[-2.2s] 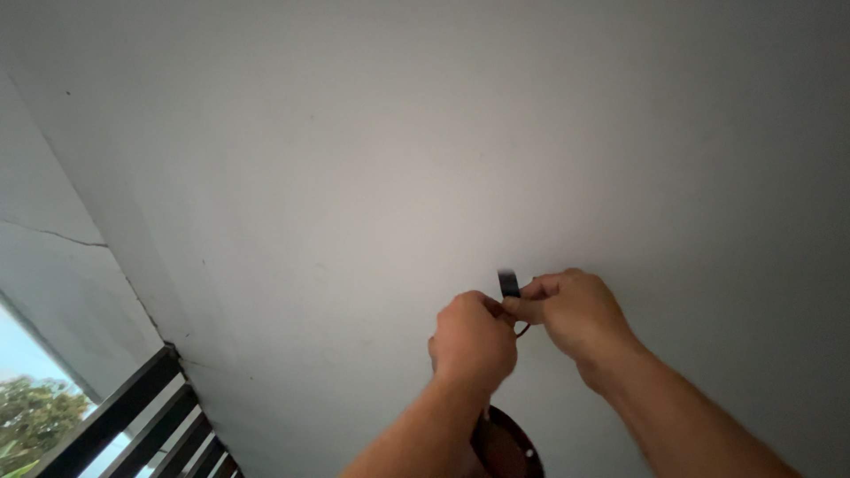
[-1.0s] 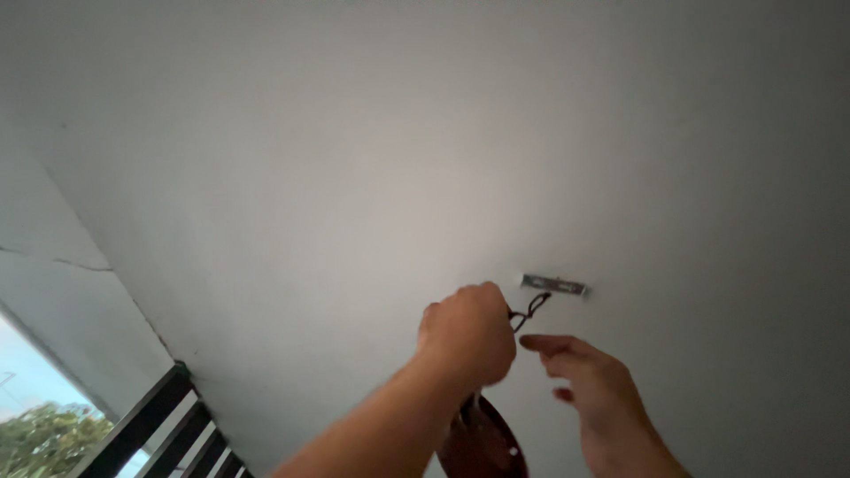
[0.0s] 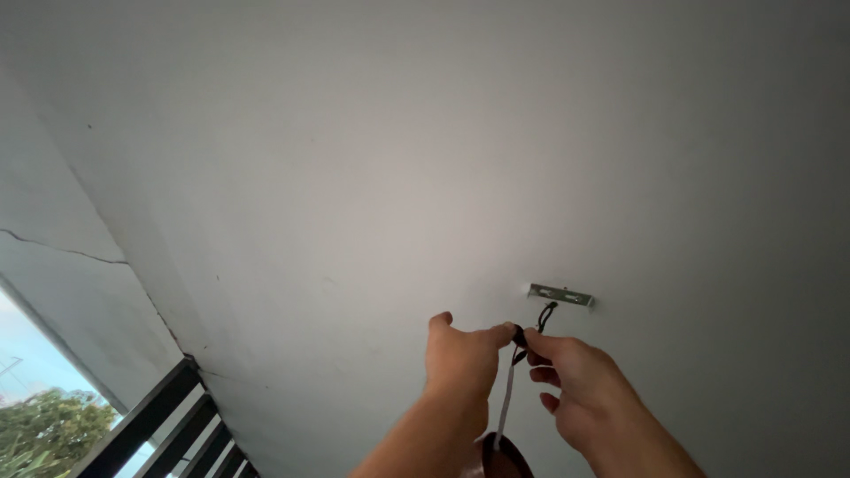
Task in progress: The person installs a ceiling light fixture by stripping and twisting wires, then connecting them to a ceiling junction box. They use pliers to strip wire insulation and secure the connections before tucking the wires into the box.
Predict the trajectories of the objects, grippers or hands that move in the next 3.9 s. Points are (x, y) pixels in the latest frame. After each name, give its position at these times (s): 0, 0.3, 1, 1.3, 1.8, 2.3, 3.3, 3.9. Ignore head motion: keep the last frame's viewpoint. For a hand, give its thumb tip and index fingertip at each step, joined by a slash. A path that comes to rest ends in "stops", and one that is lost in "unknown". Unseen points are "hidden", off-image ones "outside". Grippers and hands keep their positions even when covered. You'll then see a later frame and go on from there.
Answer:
round brown light fixture with white cord: (501, 459) (521, 465) outside (517, 469) (514, 474) (523, 472) (502, 476) outside
strip of black electrical tape: (518, 336) (488, 323) (539, 370) (559, 389) (564, 394) (540, 374) (517, 341) (526, 337)
pair of black electrical wires: (545, 317) (548, 323) (556, 321) (553, 327) (553, 326) (556, 320) (556, 330) (566, 335)
left hand: (509, 329)/(443, 321) (506, 323)/(461, 292) (540, 407)/(533, 336) (507, 339)/(489, 315) (545, 371)/(531, 368) (525, 348)/(528, 345) (533, 355)/(516, 372) (523, 352)/(511, 336)
right hand: (531, 333)/(531, 349) (528, 336)/(528, 350) (530, 334)/(529, 354) (540, 362)/(534, 371) (541, 370)/(532, 361) (533, 348)/(542, 350) (532, 360)/(576, 368) (527, 353)/(530, 345)

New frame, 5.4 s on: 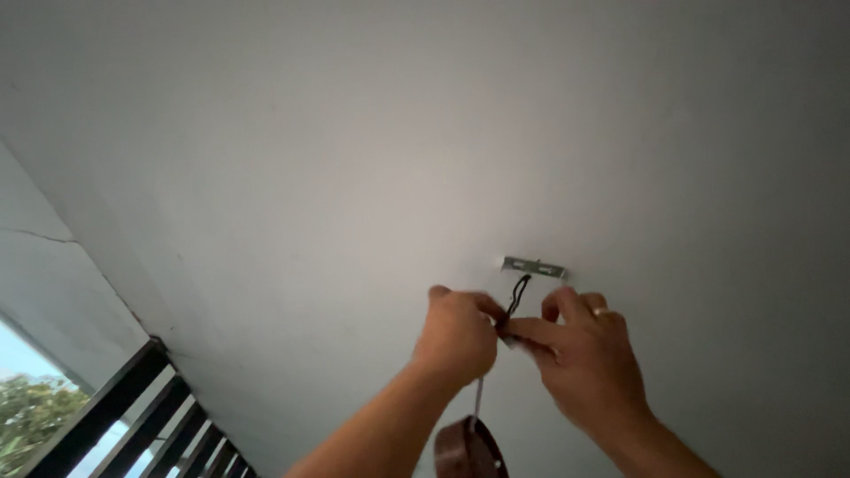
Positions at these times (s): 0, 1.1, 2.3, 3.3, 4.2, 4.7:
round brown light fixture with white cord: (469, 450) (505, 450) (452, 433) (476, 448) (484, 431) (475, 419)
strip of black electrical tape: (503, 329) (497, 311) (489, 326) hidden (497, 307) (495, 298)
left hand: (487, 324)/(503, 322) (474, 334)/(470, 290) (473, 327)/(485, 326) (500, 328)/(486, 318) (493, 300)/(477, 288) (477, 296)/(484, 311)
right hand: (522, 342)/(510, 327) (494, 301)/(502, 325) (498, 337)/(501, 347) (541, 307)/(526, 298) (512, 305)/(506, 303) (514, 301)/(495, 314)

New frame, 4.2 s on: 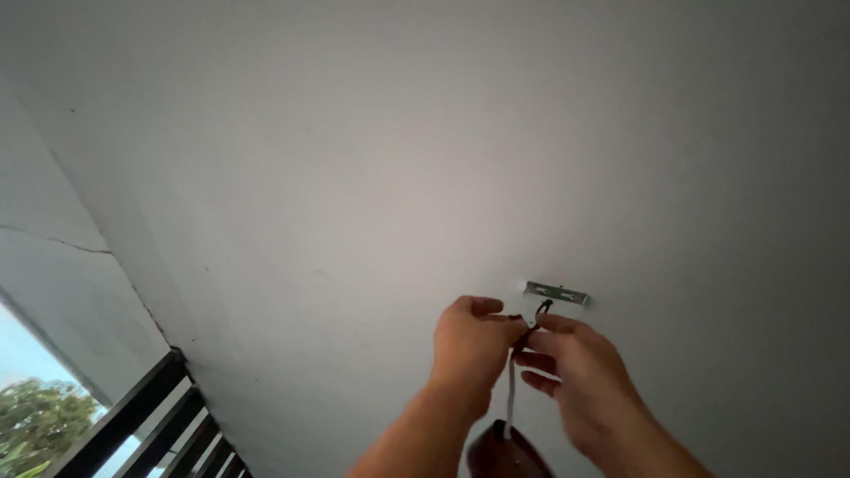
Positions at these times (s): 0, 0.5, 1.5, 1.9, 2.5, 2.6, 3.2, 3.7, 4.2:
round brown light fixture with white cord: (507, 455) (498, 443) hidden hidden (505, 468) (504, 470) (513, 472) (512, 458) (515, 455)
left hand: (516, 321)/(498, 308) (499, 316)/(506, 331) (504, 356)/(510, 356) (510, 400)/(517, 393) (512, 340)/(507, 343) (511, 342)/(507, 349) (504, 342)/(511, 335) (517, 346)/(508, 349) (516, 344)/(513, 344)
right hand: (535, 327)/(527, 324) (536, 322)/(517, 335) (516, 323)/(504, 335) (514, 335)/(505, 346) (527, 352)/(526, 327) (537, 360)/(541, 328) (513, 342)/(527, 337) (514, 350)/(551, 355) (526, 354)/(563, 343)

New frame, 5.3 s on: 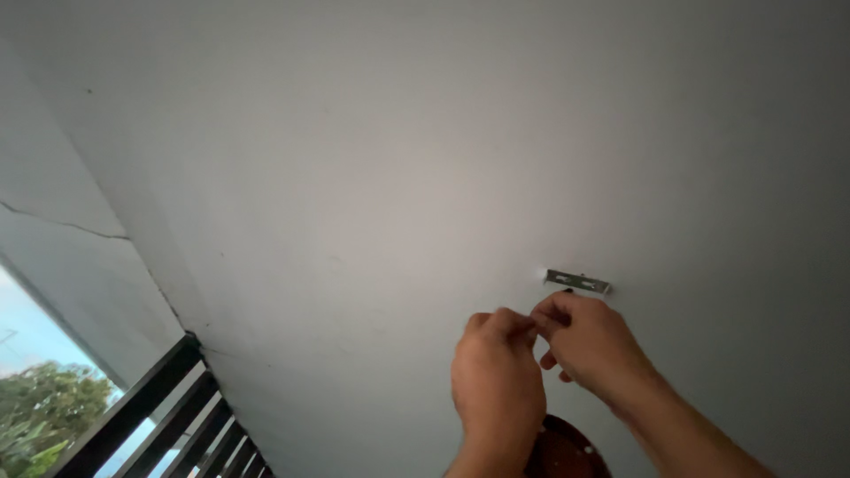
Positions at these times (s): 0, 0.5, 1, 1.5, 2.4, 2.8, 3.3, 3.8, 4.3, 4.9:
round brown light fixture with white cord: (566, 451) (543, 460) (538, 453) (535, 453) (555, 459) (559, 461) (527, 449) (532, 440) stops
strip of black electrical tape: hidden (526, 337) (527, 336) hidden hidden (545, 346) hidden hidden hidden (544, 320)
pair of black electrical wires: hidden (556, 303) (557, 298) (556, 304) (559, 304) (556, 305) (557, 301) (560, 293) (558, 296) (555, 285)
left hand: (523, 323)/(526, 323) (528, 377)/(543, 360) (516, 367)/(506, 328) (519, 376)/(500, 304) (531, 382)/(518, 307) (549, 367)/(542, 327) (544, 337)/(538, 338) (522, 328)/(532, 316) (532, 332)/(500, 322) (526, 314)/(534, 322)
right hand: (531, 314)/(529, 333) (569, 302)/(552, 330) (528, 307)/(530, 353) (533, 337)/(533, 355) (553, 337)/(536, 371) (553, 344)/(551, 373) (555, 346)/(570, 355) (544, 328)/(566, 353) (540, 326)/(523, 333) (584, 331)/(559, 336)

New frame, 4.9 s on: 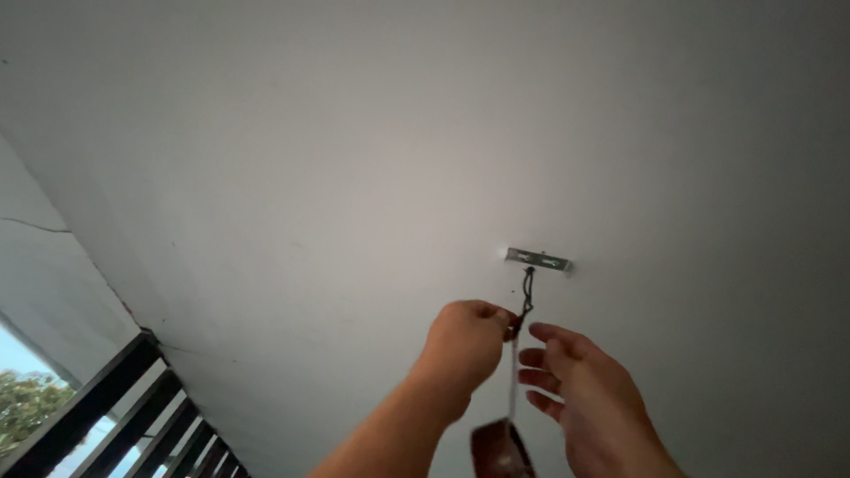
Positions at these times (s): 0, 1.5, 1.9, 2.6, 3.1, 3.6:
round brown light fixture with white cord: (502, 451) (470, 426) (459, 428) (455, 432) (455, 435) hidden
pair of black electrical wires: (527, 289) (509, 278) (512, 287) (515, 294) (518, 301) (527, 300)
left hand: (498, 318)/(507, 327) (501, 301)/(502, 310) (508, 335)/(505, 327) (505, 325)/(505, 325) (502, 326)/(502, 346) (504, 364)/(514, 348)
right hand: (555, 335)/(532, 340) (563, 376)/(551, 381) (558, 372)/(551, 380) (564, 353)/(550, 365) (532, 308)/(516, 325) (515, 299)/(506, 326)

